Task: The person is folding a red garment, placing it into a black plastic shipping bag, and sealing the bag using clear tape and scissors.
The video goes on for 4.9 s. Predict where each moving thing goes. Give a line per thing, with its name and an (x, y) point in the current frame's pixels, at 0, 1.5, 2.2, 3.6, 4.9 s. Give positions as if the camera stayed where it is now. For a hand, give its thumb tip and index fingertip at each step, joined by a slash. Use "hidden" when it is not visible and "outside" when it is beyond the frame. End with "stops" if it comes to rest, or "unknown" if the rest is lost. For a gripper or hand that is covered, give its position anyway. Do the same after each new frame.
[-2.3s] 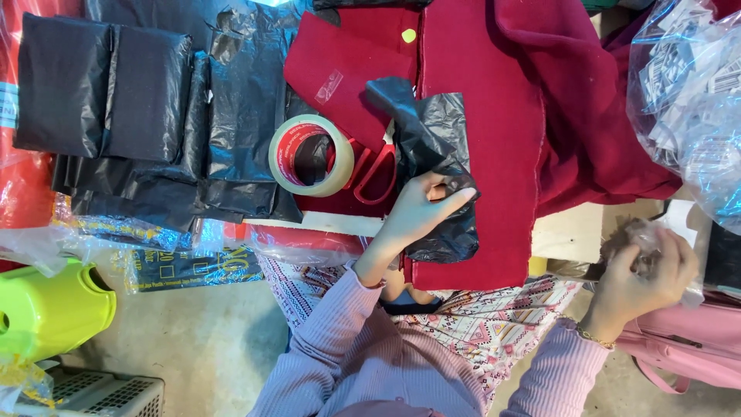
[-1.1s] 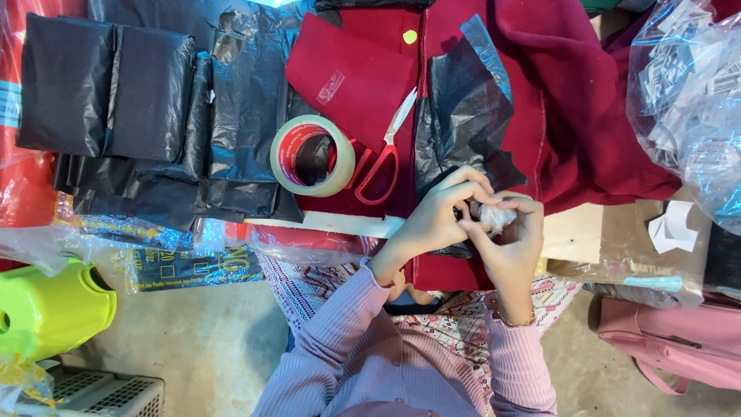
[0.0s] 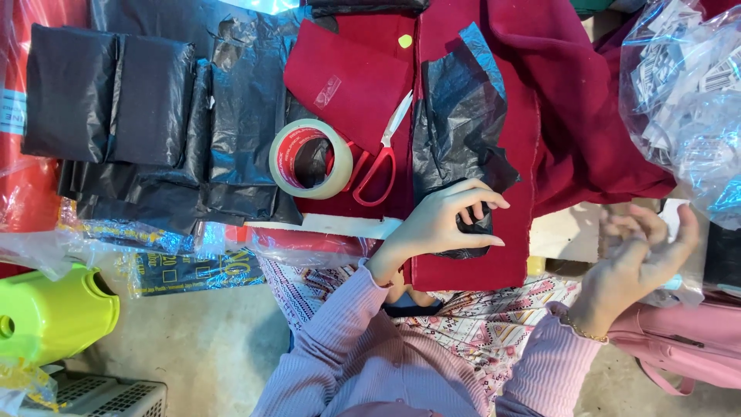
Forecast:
black plastic shipping bag: (461, 145) (463, 146) (460, 151) (451, 178) (448, 176)
left hand: (497, 246)/(502, 209) (486, 216)/(491, 207) (465, 218)/(459, 181) (445, 225)/(436, 207) (439, 221)/(437, 185)
right hand: (636, 228)/(687, 204) (643, 240)/(643, 218) (548, 228)/(554, 212) (484, 214)/(498, 181) (491, 241)/(480, 243)

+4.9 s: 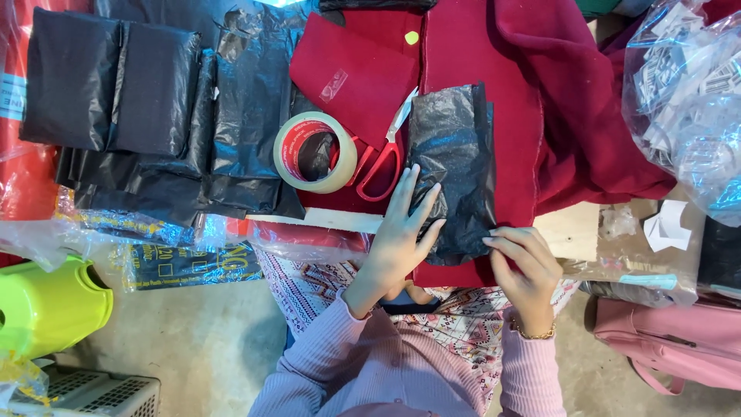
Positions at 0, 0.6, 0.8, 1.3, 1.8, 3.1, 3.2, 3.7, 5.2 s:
black plastic shipping bag: (452, 174) (455, 173) (455, 173) (459, 175) (457, 182) (453, 214) (456, 214) (474, 197) (463, 57)
left hand: (441, 219)/(441, 183) (447, 226)/(441, 184) (448, 228)/(443, 185) (453, 225)/(439, 184) (445, 237)/(418, 189) (418, 252)/(445, 207) (414, 251)/(445, 202) (415, 231)/(439, 196) (387, 220)/(410, 204)
right hand: (493, 239)/(482, 240) (514, 222)/(500, 218) (462, 219)/(451, 213) (451, 163)/(464, 120) (455, 170)/(483, 124) (479, 218)/(491, 163) (483, 219)/(493, 164) (492, 171)/(543, 105) (450, 179)/(447, 154)

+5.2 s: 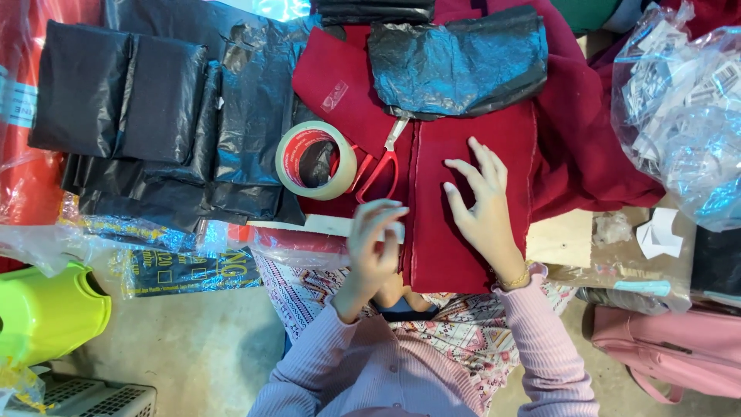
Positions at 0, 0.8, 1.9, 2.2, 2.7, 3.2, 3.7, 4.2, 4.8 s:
roll of clear tape: (316, 160) (382, 193) (472, 189) (478, 200) (481, 200) (479, 202) (477, 199) (487, 189) (457, 206)
left hand: (387, 224)/(408, 209) (387, 226)/(372, 211) (460, 233)/(458, 225) (457, 232)/(450, 229) (452, 222)/(453, 212) (459, 241)/(461, 211) (453, 236)/(456, 210) (442, 208)/(456, 202) (436, 229)/(439, 220)
right hand: (448, 184)/(445, 160) (464, 210)/(424, 178) (473, 229)/(480, 203) (487, 230)/(476, 219) (458, 238)/(464, 225) (464, 247)/(470, 229) (465, 241)/(470, 217) (486, 226)/(521, 188) (497, 215)/(546, 189)

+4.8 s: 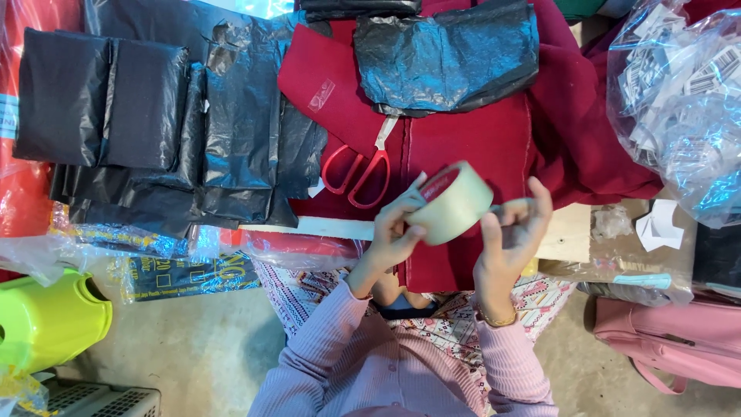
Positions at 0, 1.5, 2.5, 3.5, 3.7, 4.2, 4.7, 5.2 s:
roll of clear tape: (449, 203) (442, 228) (444, 230) (442, 229) (443, 229) (444, 230) stops
left hand: (428, 227)/(432, 217) (419, 216)/(428, 228) (419, 219)/(428, 231) (416, 215)/(424, 233) (417, 215)/(424, 233) (419, 217)/(424, 234) (419, 220)/(426, 234) (426, 227)/(431, 238)
right hand: (490, 211)/(539, 184) (479, 236)/(456, 207) (459, 250)/(454, 212) (470, 238)/(452, 208) (457, 242)/(452, 209) (457, 243)/(452, 212) (465, 235)/(451, 215) (456, 226)/(452, 224)

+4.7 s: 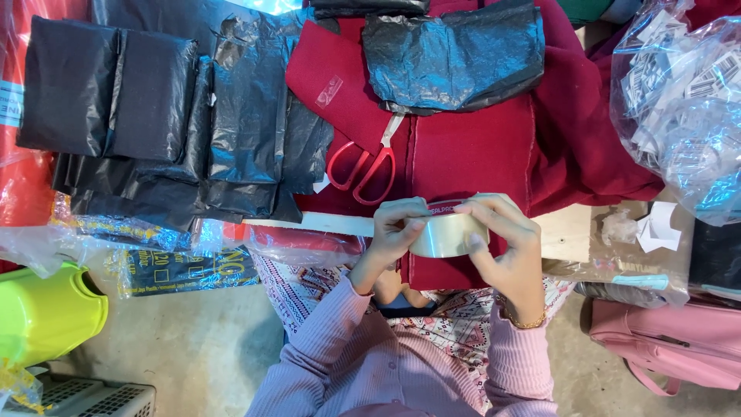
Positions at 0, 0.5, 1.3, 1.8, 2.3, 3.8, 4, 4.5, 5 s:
right hand: (469, 232)/(456, 212) (460, 224)/(456, 221) (481, 223)/(449, 227) (467, 223)/(449, 230) (464, 230)/(449, 227) stops

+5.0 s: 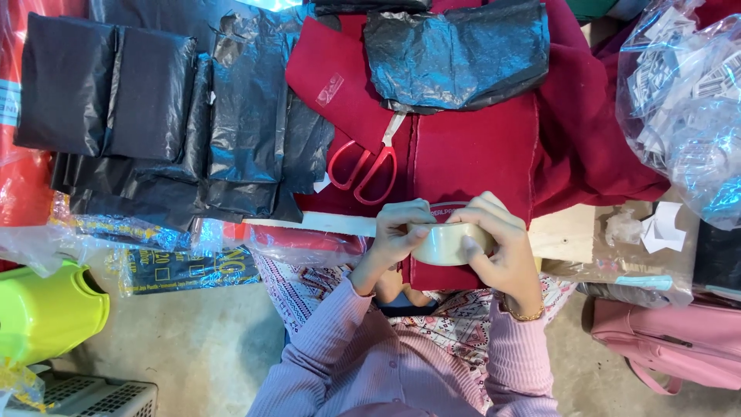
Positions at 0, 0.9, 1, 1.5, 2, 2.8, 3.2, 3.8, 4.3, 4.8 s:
right hand: (466, 239)/(447, 225) (462, 244)/(447, 225) (461, 247)/(447, 227) (462, 251)/(446, 224) (468, 252)/(447, 226) (469, 244)/(448, 229) (462, 232)/(447, 226) (460, 226)/(445, 224) (442, 257)/(439, 209) (454, 263)/(443, 204)

